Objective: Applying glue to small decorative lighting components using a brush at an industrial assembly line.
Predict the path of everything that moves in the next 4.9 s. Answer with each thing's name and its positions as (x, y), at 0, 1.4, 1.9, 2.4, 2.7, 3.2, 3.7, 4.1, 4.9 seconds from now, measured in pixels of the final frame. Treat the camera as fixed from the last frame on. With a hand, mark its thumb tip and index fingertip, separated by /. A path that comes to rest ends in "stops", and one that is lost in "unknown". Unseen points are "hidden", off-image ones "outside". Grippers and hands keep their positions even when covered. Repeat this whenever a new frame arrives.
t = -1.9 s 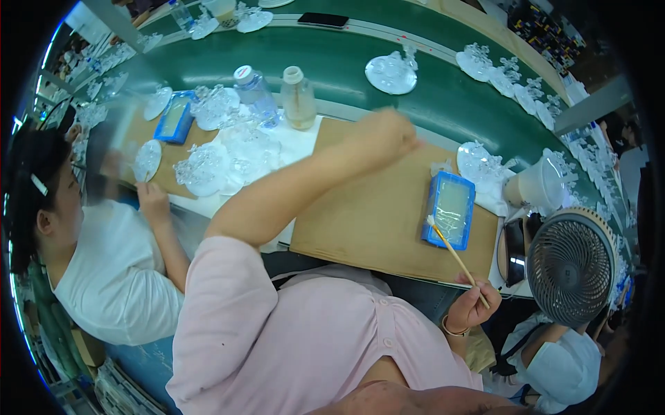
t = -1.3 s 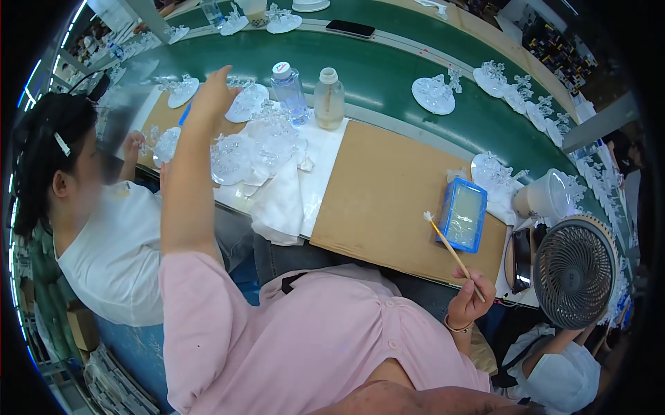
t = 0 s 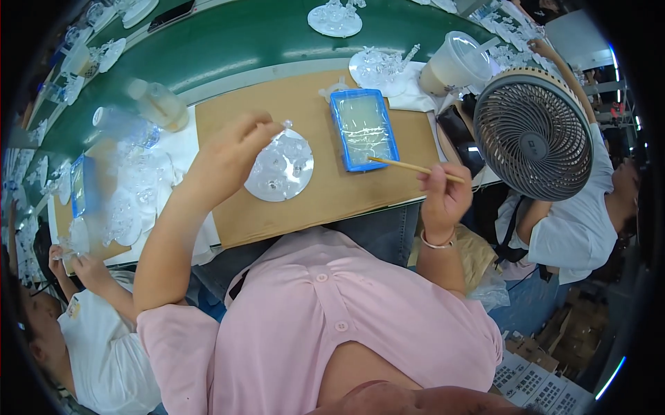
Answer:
wooden glue brush: (416, 168) (409, 178) (340, 176) (323, 189) (319, 181) (290, 178) (276, 159) (310, 156) (345, 156)
clear ornament on round white base: (279, 165) (292, 168) (294, 169) (295, 168) (295, 167) (295, 167) (287, 171) (293, 168) (294, 169)
left hand: (259, 149)/(276, 127) (263, 151)/(261, 141) stops
right hand: (431, 168)/(434, 167) (455, 175)/(450, 175) (358, 172)/(363, 168) (335, 195)/(338, 191) (331, 185)/(335, 182) (300, 187)/(303, 182) (277, 167)/(286, 162) (313, 150)/(323, 150) (356, 154)/(358, 149)

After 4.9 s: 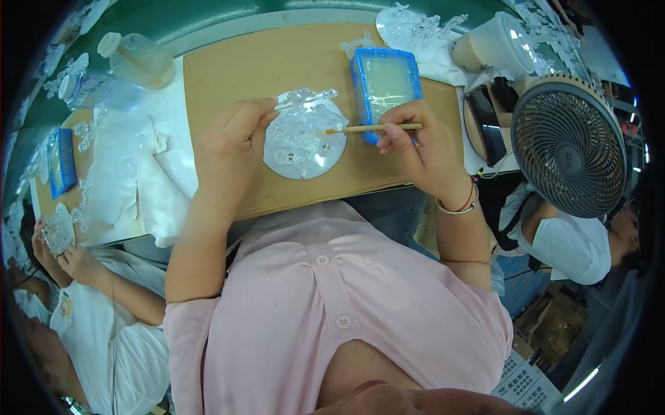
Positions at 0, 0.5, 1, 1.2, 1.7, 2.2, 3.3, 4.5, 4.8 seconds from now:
wooden glue brush: (372, 128) (374, 135) (383, 156) (377, 179) (370, 178) (373, 171) (367, 178) (433, 145) (422, 144)
clear ornament on round white base: (71, 76) (71, 76) (71, 76) (71, 76) (71, 76) (71, 76) (71, 76) (245, 23) (228, 56)
left hand: (269, 112)/(270, 103) (267, 109)/(266, 100) (261, 110)/(258, 99) (260, 111)/(256, 99) (253, 124)/(245, 113) (249, 130)/(241, 121) (276, 162)/(276, 99) (232, 3)/outside (236, 70)/(230, 26)
right hand: (386, 128)/(388, 121) (391, 149)/(393, 142) (399, 173)/(401, 167) (395, 186)/(397, 180) (385, 186)/(388, 182) (387, 183)/(390, 177) (377, 186)/(383, 184) (454, 144)/(454, 144) (454, 147)/(456, 148)

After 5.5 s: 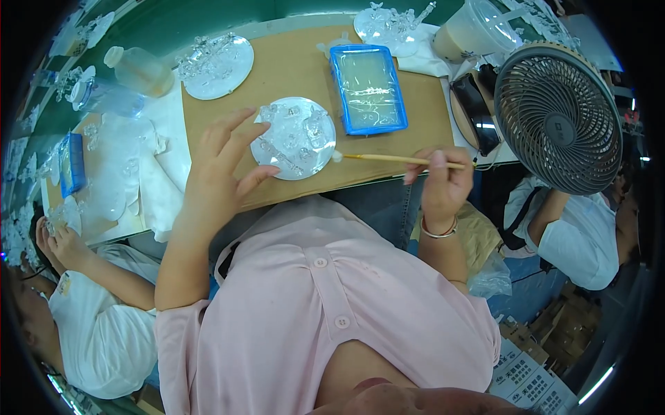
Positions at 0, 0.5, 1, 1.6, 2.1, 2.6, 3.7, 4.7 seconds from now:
wooden glue brush: (397, 159) (370, 156) (369, 154) (343, 167) (352, 183) (422, 143) (360, 165) (331, 194)
clear ornament on round white base: (293, 138) (297, 138) (289, 139) (288, 143) (282, 148) (284, 144) (292, 140) (289, 139)
left hand: (273, 169)/(264, 128) (259, 158)/(267, 136) (258, 161)/(262, 145) (283, 179)/(280, 163) (262, 176)/(264, 157) (279, 175)/(274, 161) (278, 168)/(277, 157) (288, 166)/(286, 157)
right hand: (445, 152)/(439, 152) (390, 153)/(390, 150) (386, 153)/(388, 152) (362, 168)/(364, 166) (375, 181)/(371, 180) (447, 149)/(444, 147) (376, 156)/(378, 156) (346, 195)/(350, 195)

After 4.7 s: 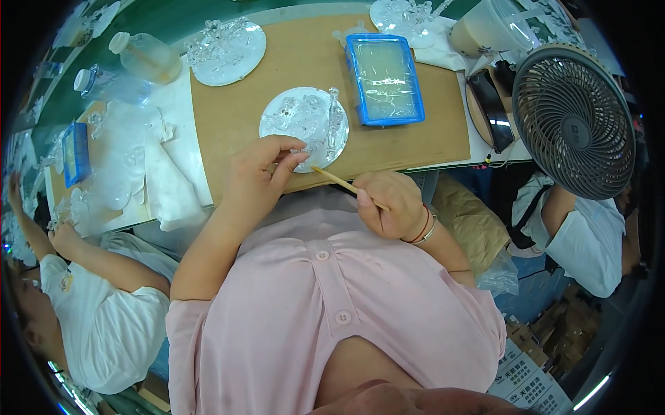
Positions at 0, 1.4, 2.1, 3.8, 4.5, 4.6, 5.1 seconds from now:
wooden glue brush: (346, 186) (472, 155) (479, 159) (404, 143) (338, 151) (330, 154) (305, 149)
clear ornament on round white base: (304, 128) outside outside stops
clear ornament on round white base: (226, 51) (226, 51) (278, 117) (293, 134) stops
left hand: (301, 155)/(299, 145) outside (244, 81)/(231, 79) (257, 121)/(254, 111) (261, 120)/(259, 109) stops
right hand: (361, 188)/(365, 188) (516, 188)/(509, 178) (522, 185)/(515, 180) (459, 141)/(454, 138) (354, 146)/(359, 146) (351, 153)/(354, 153) (323, 149)/(325, 145)

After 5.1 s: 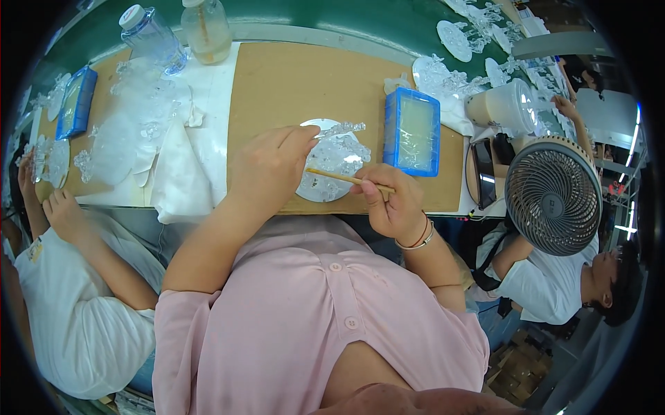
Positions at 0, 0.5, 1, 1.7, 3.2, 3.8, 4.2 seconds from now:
wooden glue brush: (348, 179) (332, 156) (379, 176) (400, 163) (385, 213) (396, 191) (391, 197)
left hand: (312, 141)/(314, 132) (312, 142)/(316, 133) (310, 139)/(315, 131) (302, 136)/(305, 126) (284, 181)/(314, 128) (308, 190)/(318, 133) (316, 189)/(318, 137)
right hand: (365, 184)/(367, 181) (342, 180)/(346, 175) (391, 178)/(394, 175) (413, 170)/(414, 164) (399, 221)/(400, 218) (408, 205)/(410, 203) (409, 207)/(410, 204)

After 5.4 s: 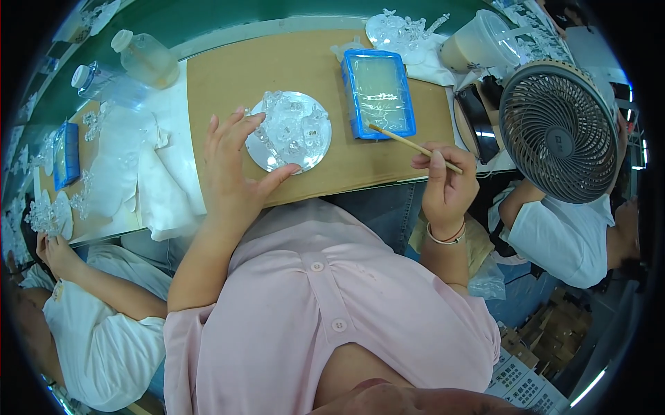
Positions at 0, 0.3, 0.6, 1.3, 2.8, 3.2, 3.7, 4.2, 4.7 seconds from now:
wooden glue brush: (414, 146) (390, 172) (350, 166) (360, 169) (350, 190) (421, 149) (378, 164) (361, 138) (360, 172)
left hand: (289, 164)/(260, 118) (291, 163)/(260, 117) (291, 164)/(255, 106) (259, 153)/(252, 130) (264, 154)/(269, 135) (281, 162)/(277, 155) (282, 163)/(278, 151) (278, 161)/(274, 150) (289, 157)/(283, 148)
right hand: (436, 155)/(437, 149) (420, 183)/(423, 175) (367, 173)/(369, 168) (380, 173)/(381, 170) (373, 194)/(373, 193) (443, 162)/(444, 158) (400, 168)/(402, 164) (372, 145)/(374, 141) (365, 176)/(369, 172)

